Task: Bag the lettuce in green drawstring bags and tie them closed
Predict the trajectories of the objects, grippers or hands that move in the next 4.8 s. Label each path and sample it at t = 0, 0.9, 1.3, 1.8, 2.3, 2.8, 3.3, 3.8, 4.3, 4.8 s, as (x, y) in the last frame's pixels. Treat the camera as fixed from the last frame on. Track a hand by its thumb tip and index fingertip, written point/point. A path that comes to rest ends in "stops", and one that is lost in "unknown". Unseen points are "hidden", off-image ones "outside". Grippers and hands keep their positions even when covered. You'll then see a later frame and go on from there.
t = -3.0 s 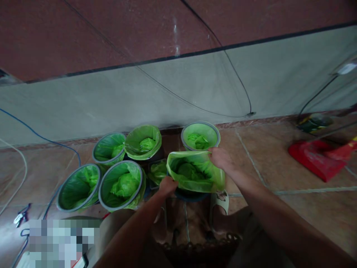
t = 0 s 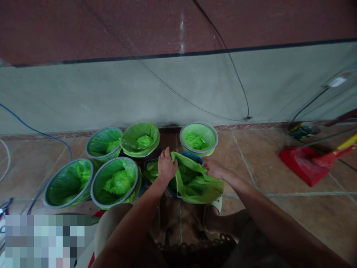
left hand: (175, 161)/(169, 149) (189, 160)/(192, 160) (190, 159)/(190, 161) (181, 161)/(180, 156) (176, 196)/(178, 198) (173, 170)/(173, 171) (188, 145)/(187, 147) (193, 159)/(194, 164) (187, 157)/(188, 161) (198, 165)/(196, 171)

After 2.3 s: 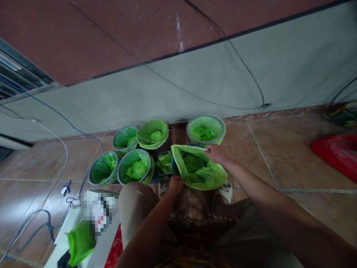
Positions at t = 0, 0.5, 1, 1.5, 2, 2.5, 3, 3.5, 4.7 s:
green drawstring bag with white ties: (198, 168) (192, 168) (188, 167) (191, 164) stops
left hand: (182, 181)/(184, 183) (172, 154)/(172, 155) (184, 133)/(185, 136) (193, 147)/(195, 151) (190, 147)/(191, 149) (199, 153)/(198, 159) (192, 150)/(193, 149) (192, 152)/(195, 150) (189, 148)/(190, 151)
right hand: (205, 152)/(206, 154) (197, 135)/(197, 137) (180, 147)/(183, 144) (189, 131)/(194, 133) (194, 127)/(198, 128) (190, 124)/(189, 128) (197, 155)/(199, 158) unknown

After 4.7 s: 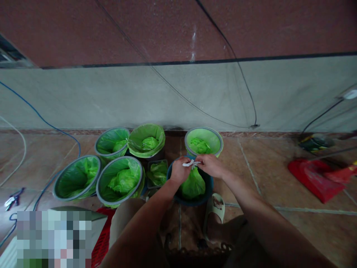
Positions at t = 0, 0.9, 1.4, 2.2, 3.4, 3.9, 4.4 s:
left hand: (190, 163)/(191, 166) (186, 163)/(188, 168) (199, 166)/(196, 163) (194, 163)/(191, 162) (191, 163)/(190, 164) (185, 169)/(187, 172) (195, 181)/(195, 166)
right hand: (198, 164)/(196, 165) (207, 164)/(207, 165) (199, 159)/(197, 161) (195, 167)/(196, 169) (197, 161)/(195, 163) (198, 177)/(191, 160) (195, 162)/(195, 162)

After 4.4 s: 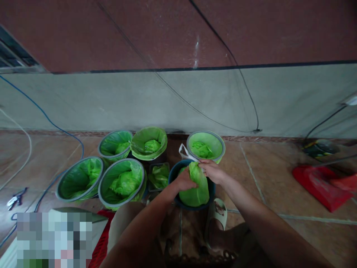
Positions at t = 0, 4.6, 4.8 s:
green drawstring bag with white ties: (195, 185) (172, 147) (172, 147)
empty green drawstring bag: hidden (184, 149) (213, 157)
left hand: (197, 184)/(197, 170) (177, 151)/(165, 136) (195, 155)/(192, 150)
right hand: (197, 165)/(197, 166) (173, 139)/(176, 142) (207, 148)/(204, 149)

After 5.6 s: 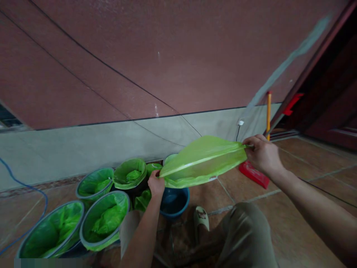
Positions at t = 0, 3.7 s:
empty green drawstring bag: (204, 162) (141, 252)
left hand: (162, 176)/(161, 172) outside
right hand: (248, 149)/(242, 146) (166, 199)/(166, 200)

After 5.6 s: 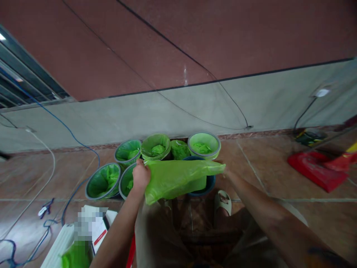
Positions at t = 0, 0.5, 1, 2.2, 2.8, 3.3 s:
empty green drawstring bag: (177, 179) (188, 177) (198, 178) (201, 180) (199, 177) (197, 175)
left hand: (146, 167)/(144, 162) (178, 161)/(177, 160) (193, 165)/(187, 166) (180, 161)/(183, 163) (199, 177)/(196, 175) (181, 179)/(171, 171)

